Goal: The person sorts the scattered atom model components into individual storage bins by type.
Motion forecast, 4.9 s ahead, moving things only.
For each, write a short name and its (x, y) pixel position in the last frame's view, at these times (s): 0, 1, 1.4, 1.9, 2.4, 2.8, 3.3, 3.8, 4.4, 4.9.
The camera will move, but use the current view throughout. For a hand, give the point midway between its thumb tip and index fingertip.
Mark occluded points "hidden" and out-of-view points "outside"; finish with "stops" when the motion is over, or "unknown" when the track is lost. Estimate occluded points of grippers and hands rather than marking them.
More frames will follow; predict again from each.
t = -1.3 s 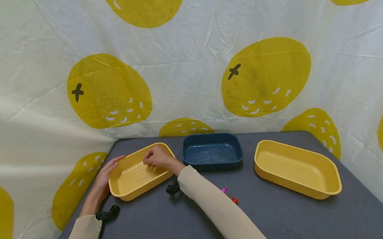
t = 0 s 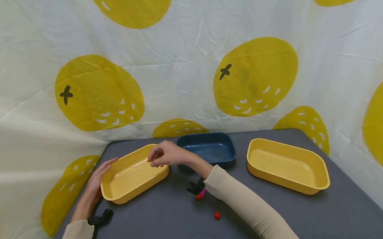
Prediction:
left hand: (116, 163) (116, 163) (115, 162) (116, 162) (109, 159) (108, 150) (133, 148) (168, 159) (185, 166) unknown
right hand: (153, 165) (183, 172) (197, 177) (209, 181) (216, 183) (219, 184) (221, 185) stops

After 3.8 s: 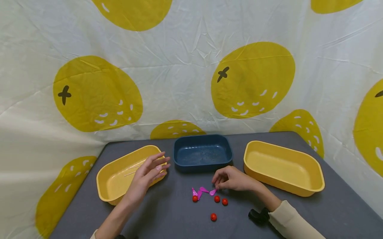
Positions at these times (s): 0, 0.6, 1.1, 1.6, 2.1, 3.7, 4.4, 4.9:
pink teardrop-shaped model piece: (213, 192) (213, 192) (213, 192) (213, 192) (213, 192) (213, 191) (213, 187) (213, 180)
left hand: (166, 159) (182, 167) unknown

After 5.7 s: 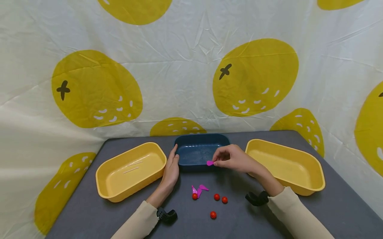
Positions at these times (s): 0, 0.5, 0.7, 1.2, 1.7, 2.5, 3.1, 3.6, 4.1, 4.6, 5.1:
pink teardrop-shaped model piece: (210, 163) (204, 150) (202, 147) (198, 142) (196, 143) (195, 152) (195, 155) stops
right hand: (217, 164) (211, 151) (209, 148) (205, 144) (203, 144) (202, 152) (202, 155) (201, 155) (203, 152) (206, 159) (210, 177)

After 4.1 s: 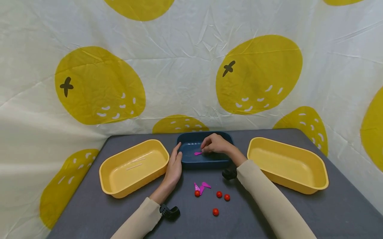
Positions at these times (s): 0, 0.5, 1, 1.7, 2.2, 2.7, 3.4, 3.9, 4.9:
right hand: (206, 150) (209, 156) (212, 175) (213, 188) (213, 189) (213, 188) (214, 187) (214, 185) (214, 184)

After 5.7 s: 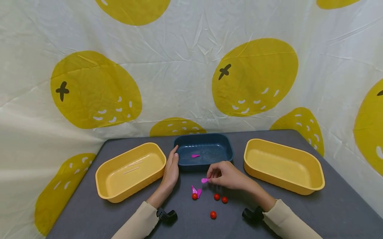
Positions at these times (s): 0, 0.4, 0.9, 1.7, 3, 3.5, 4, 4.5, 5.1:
pink teardrop-shaped model piece: (205, 181) (204, 177) (204, 170) hidden (195, 150) stops
right hand: (212, 181) (212, 178) (211, 171) unknown

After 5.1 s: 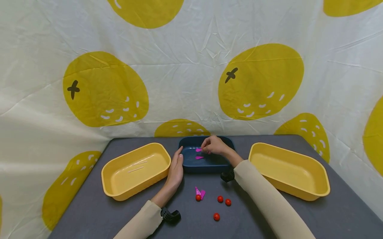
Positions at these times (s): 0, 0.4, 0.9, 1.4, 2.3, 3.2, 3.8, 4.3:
right hand: (206, 151) (206, 152) (207, 153) (207, 154) (207, 154) (206, 149) (206, 154) (211, 166)

